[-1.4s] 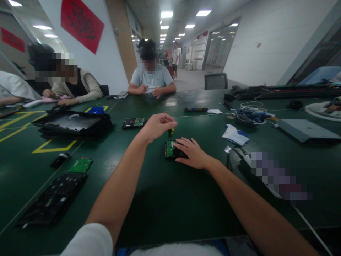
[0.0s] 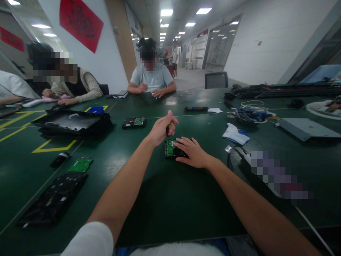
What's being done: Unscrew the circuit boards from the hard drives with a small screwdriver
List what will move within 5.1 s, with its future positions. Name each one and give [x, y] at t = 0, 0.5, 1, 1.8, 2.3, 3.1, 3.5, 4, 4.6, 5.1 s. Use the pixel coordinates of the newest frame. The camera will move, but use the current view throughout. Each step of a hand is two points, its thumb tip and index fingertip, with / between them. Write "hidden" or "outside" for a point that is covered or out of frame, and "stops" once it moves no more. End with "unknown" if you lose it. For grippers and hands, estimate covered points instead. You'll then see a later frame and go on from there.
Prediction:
small black and yellow screwdriver: [169, 129] [167, 124] [169, 131] [166, 130] [164, 122] [164, 136] hidden hidden hidden hidden
left hand: [173, 109]/[177, 123] [174, 115]/[171, 122] [171, 114]/[170, 124] [166, 109]/[169, 122] [171, 115]/[171, 123] [165, 129]/[163, 132] [171, 135]/[171, 134] [172, 134]/[173, 135] [169, 136]/[171, 136] [171, 133]/[169, 135]

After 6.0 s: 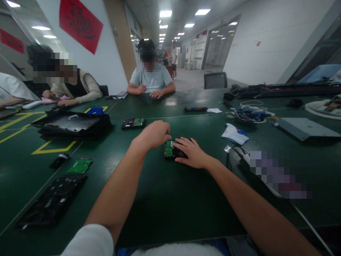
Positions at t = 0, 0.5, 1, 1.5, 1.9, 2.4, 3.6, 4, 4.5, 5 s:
left hand: [170, 136]/[167, 135] [164, 137]/[167, 132] [173, 137]/[166, 133] [169, 138]/[170, 131] [167, 132]/[165, 132] [167, 128]/[161, 132] [167, 134]/[165, 133] [174, 134]/[164, 131] [166, 137]/[169, 133] [166, 127]/[160, 131]

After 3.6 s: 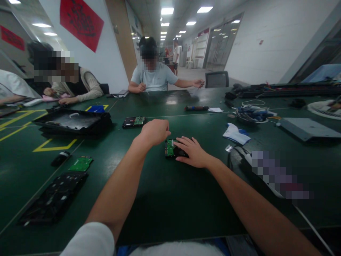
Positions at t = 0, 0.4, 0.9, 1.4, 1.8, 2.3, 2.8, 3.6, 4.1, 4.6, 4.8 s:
left hand: [168, 133]/[166, 132] [175, 133]/[165, 130] [167, 136]/[170, 132] [167, 125]/[160, 129] [169, 136]/[171, 133] [167, 136]/[169, 134] [166, 136]/[168, 137] [167, 137]/[170, 133] [169, 128]/[163, 132] [175, 134]/[166, 130] [169, 128]/[164, 130]

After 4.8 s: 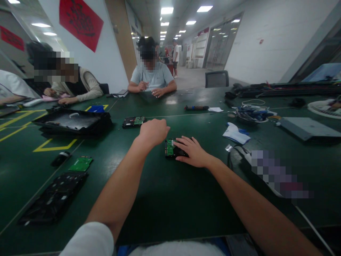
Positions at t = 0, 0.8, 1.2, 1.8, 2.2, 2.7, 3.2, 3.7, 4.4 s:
left hand: [170, 128]/[164, 130] [170, 129]/[163, 132] [173, 134]/[169, 128] [171, 136]/[172, 129] [168, 124]/[163, 129] [168, 132]/[170, 131] [171, 129]/[167, 124] [171, 129]/[162, 131] [169, 131]/[169, 130]

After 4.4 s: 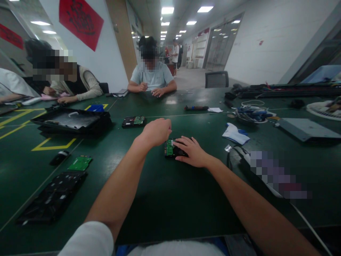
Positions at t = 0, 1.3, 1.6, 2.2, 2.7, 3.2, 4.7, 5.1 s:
left hand: [169, 131]/[169, 130] [167, 129]/[165, 132] [174, 133]/[170, 133] [167, 134]/[172, 129] [170, 132]/[169, 132] [174, 130]/[165, 132] [177, 114]/[176, 124] [171, 108]/[169, 119]

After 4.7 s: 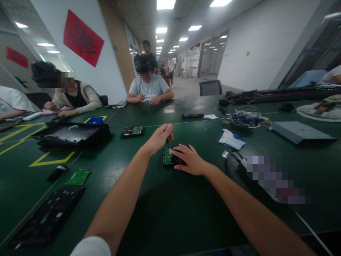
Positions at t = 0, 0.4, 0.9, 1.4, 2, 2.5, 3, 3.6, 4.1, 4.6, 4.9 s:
small black and yellow screwdriver: [168, 139] [163, 137] [162, 136] [165, 138] [165, 137] [166, 138] [165, 139] [164, 137] stops
left hand: [173, 124]/[173, 133] [167, 119]/[166, 129] [165, 120]/[165, 127] [170, 120]/[167, 128] [174, 123]/[169, 132] [172, 121]/[171, 130] [171, 125]/[164, 133] [169, 124]/[167, 130] [170, 125]/[171, 131] [170, 128]/[171, 132] [168, 127]/[170, 129]

